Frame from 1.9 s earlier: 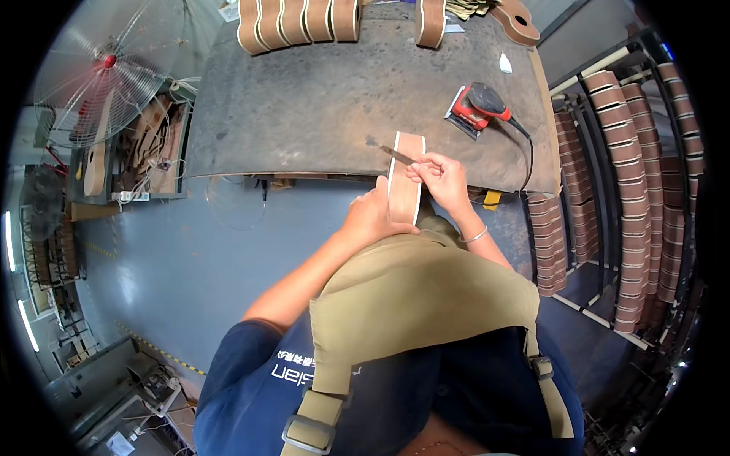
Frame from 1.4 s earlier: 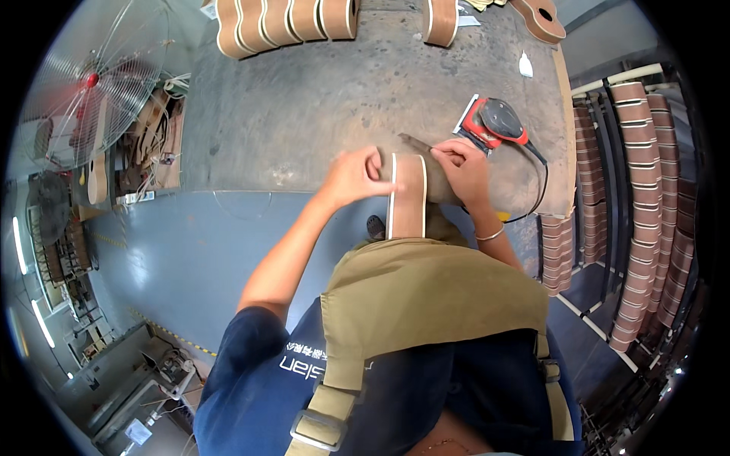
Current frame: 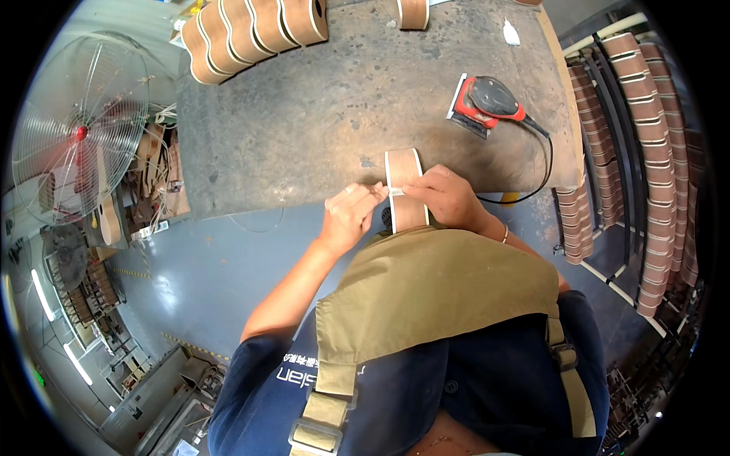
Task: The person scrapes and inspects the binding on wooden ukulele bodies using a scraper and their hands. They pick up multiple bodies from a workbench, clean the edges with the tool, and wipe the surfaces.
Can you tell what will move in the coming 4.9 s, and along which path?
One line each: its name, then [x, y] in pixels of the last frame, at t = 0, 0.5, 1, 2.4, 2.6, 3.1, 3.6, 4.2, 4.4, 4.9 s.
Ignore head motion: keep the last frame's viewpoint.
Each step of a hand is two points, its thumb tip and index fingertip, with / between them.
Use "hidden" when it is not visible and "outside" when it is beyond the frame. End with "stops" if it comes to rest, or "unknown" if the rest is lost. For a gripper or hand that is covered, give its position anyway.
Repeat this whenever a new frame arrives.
wooden ukulele body with white binding: [406, 192] [407, 192] [406, 192] [406, 183] [406, 185] [408, 182] [392, 195] [409, 181] [406, 190] [399, 193]
flat metal scraper blade: [396, 190] [410, 149] [407, 156] [416, 183] [420, 171] [422, 204] [461, 167] [432, 143] [427, 158] [415, 135]
left hand: [376, 196]/[384, 194] [392, 146]/[396, 146] [389, 160]/[394, 161] [401, 189]/[400, 190] [402, 179]/[401, 178] [406, 209]/[405, 208] [417, 227]/[358, 172] [390, 190]/[373, 169] [403, 206]/[379, 173] [402, 217]/[377, 174]
right hand: [419, 197]/[408, 192] [427, 149]/[423, 146] [429, 165]/[413, 158] [444, 188]/[421, 180] [447, 175]/[426, 166] [446, 206]/[428, 195] [468, 182]/[467, 174] [430, 163]/[431, 157] [429, 174]/[430, 167] [424, 148]/[424, 145]

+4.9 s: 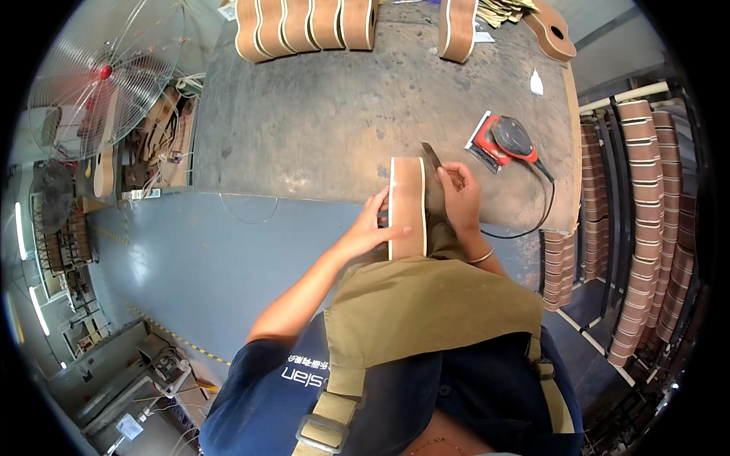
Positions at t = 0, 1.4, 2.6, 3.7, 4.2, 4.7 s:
wooden ukulele body with white binding: [407, 209] [407, 197] [406, 194] stops
flat metal scraper blade: [433, 157] [395, 173] [398, 212] [414, 143] [414, 146] [413, 196]
left hand: [408, 230]/[389, 187] [374, 179]/[384, 174] [377, 212]/[382, 212] [396, 146]/[401, 145] [398, 148]/[404, 145] [397, 197]/[403, 197]
right hand: [440, 171]/[440, 168] [417, 179]/[409, 172] [415, 218]/[423, 216] [431, 151]/[417, 141] [434, 151]/[418, 144] [437, 206]/[415, 195]

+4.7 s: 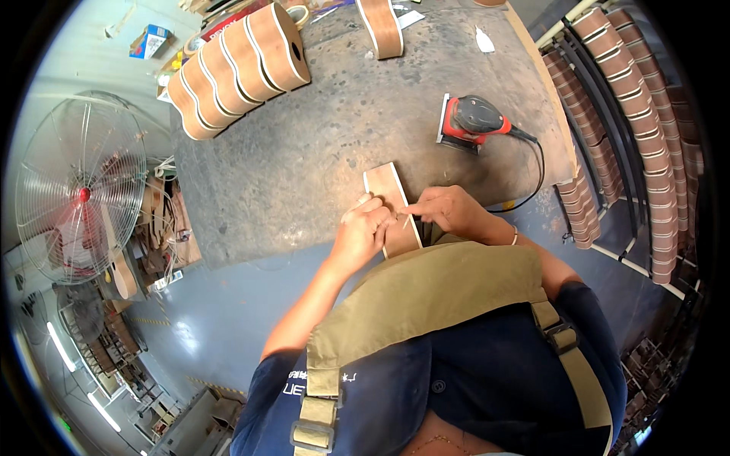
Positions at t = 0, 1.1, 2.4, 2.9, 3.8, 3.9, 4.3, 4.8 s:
wooden ukulele body with white binding: [392, 209] [394, 209] [391, 229] [378, 211] [373, 216] [374, 216] [376, 216] [376, 202]
flat metal scraper blade: [401, 213] [413, 239] [374, 208] [366, 159] [364, 220] [368, 229] [375, 239] [369, 156]
left hand: [386, 220]/[392, 219] [394, 244]/[392, 247] [413, 247]/[383, 244] [390, 234]/[343, 197] [345, 232]/[355, 223] [349, 240]/[361, 233] [361, 250]/[368, 244] [353, 160]/[357, 161]
right hand: [428, 212]/[404, 211] [437, 240]/[418, 235] [400, 211]/[393, 204] [384, 161]/[381, 156] [387, 218]/[374, 217] [392, 227]/[377, 226] [401, 235]/[385, 234] [381, 155]/[370, 153]

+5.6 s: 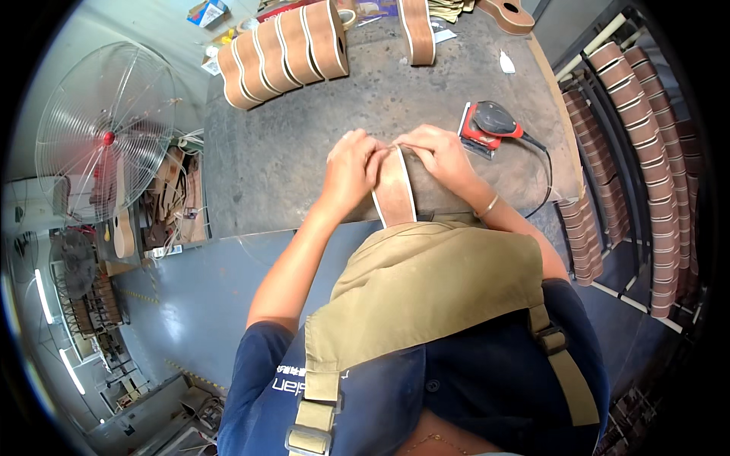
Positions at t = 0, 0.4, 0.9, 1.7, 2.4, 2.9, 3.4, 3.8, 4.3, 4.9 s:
wooden ukulele body with white binding: [394, 190] [391, 184] [391, 191] [366, 174] [362, 180] [363, 179] [366, 178] [360, 182] [361, 193] [365, 175]
flat metal scraper blade: [391, 146] [405, 199] [443, 192] [453, 195] [337, 130] [362, 146] [410, 181] [407, 172] [396, 166] [407, 158]
left hand: [382, 167]/[380, 164] [388, 212]/[396, 206] [397, 207]/[423, 185] [355, 177]/[316, 172] [349, 158]/[330, 136] [348, 157]/[330, 136] [350, 152]/[331, 132] [337, 180]/[310, 151] [348, 195]/[356, 163] [368, 195]/[354, 150]
right hand: [413, 161]/[400, 151] [428, 202]/[412, 196] [458, 192]/[454, 182] [458, 206]/[454, 209] [344, 126]/[336, 128] [368, 149]/[359, 144] [410, 188]/[408, 180] [409, 177]/[406, 169] [400, 170]/[395, 165] [407, 164]/[402, 156]

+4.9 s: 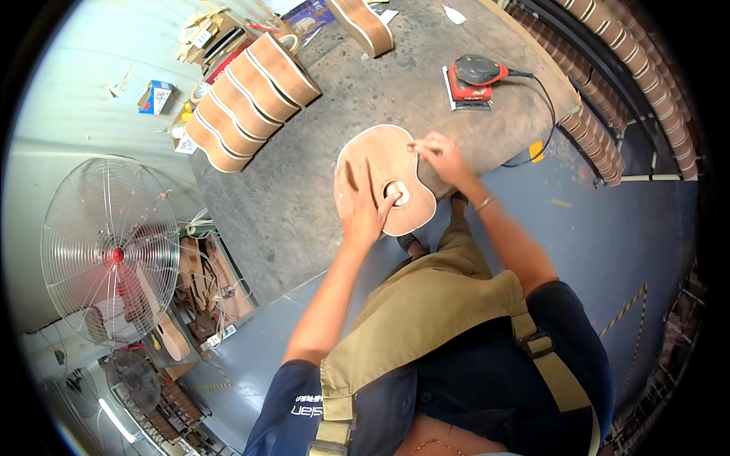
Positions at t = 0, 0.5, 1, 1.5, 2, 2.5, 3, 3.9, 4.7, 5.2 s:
flat metal scraper blade: [414, 145] [399, 131] [428, 190] [472, 197] [466, 170] [421, 124] [365, 133] [429, 204] [423, 133] [414, 138]
left hand: [396, 196]/[362, 160] [403, 188]/[364, 139] [404, 183]/[365, 136] [422, 241]/[420, 195] [347, 155]/[340, 139] [385, 143]/[369, 127] [358, 148]/[353, 144] [379, 129]/[371, 125] [391, 184]/[358, 186] [398, 182]/[366, 188]
right hand: [417, 150]/[409, 145] [402, 134]/[394, 131] [434, 194]/[425, 190] [471, 209]/[462, 207] [465, 172]/[457, 166] [423, 125]/[412, 124] [372, 130]/[367, 132] [426, 211]/[425, 202] [425, 127]/[418, 130] [418, 142]/[411, 141]

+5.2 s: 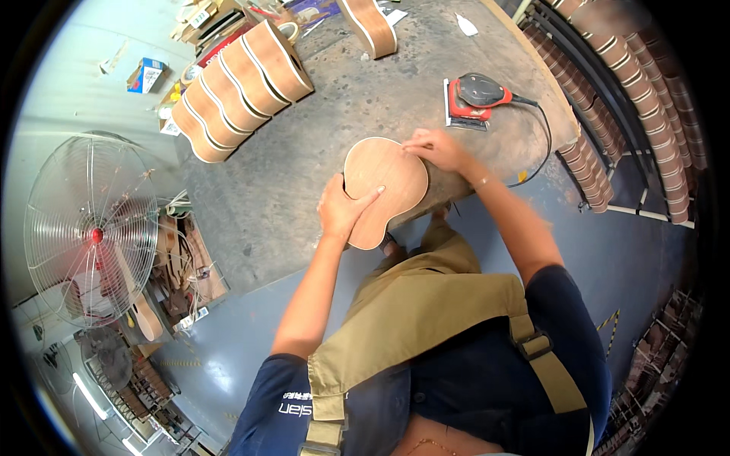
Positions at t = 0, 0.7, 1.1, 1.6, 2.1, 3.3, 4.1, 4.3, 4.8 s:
wooden ukulele body with white binding: [381, 189] [374, 174] [376, 177] [377, 176] [379, 152] [339, 27] stops
flat metal scraper blade: [405, 147] [417, 139] [396, 187] [399, 259] [451, 224] [487, 189] [451, 166] [408, 140] [390, 209]
wooden ukulele body with white binding: [281, 60] [281, 60] [281, 60] [281, 60] [281, 60] [281, 60] [324, 132] [367, 192] [399, 222]
left hand: [382, 191]/[349, 192] [376, 185]/[346, 185] [380, 185]/[351, 184] [379, 186]/[340, 173] [395, 174]/[343, 148] [326, 52]/[292, 48] [352, 155]/[304, 150] [401, 231]/[342, 213] [420, 252]/[382, 220]
right hand: [408, 152]/[401, 150] [415, 145]/[412, 139] [403, 190]/[397, 183] [402, 266]/[398, 261] [440, 227]/[444, 221] [480, 191]/[484, 188] [460, 172]/[454, 167] [418, 144]/[411, 140] [405, 210]/[393, 207]

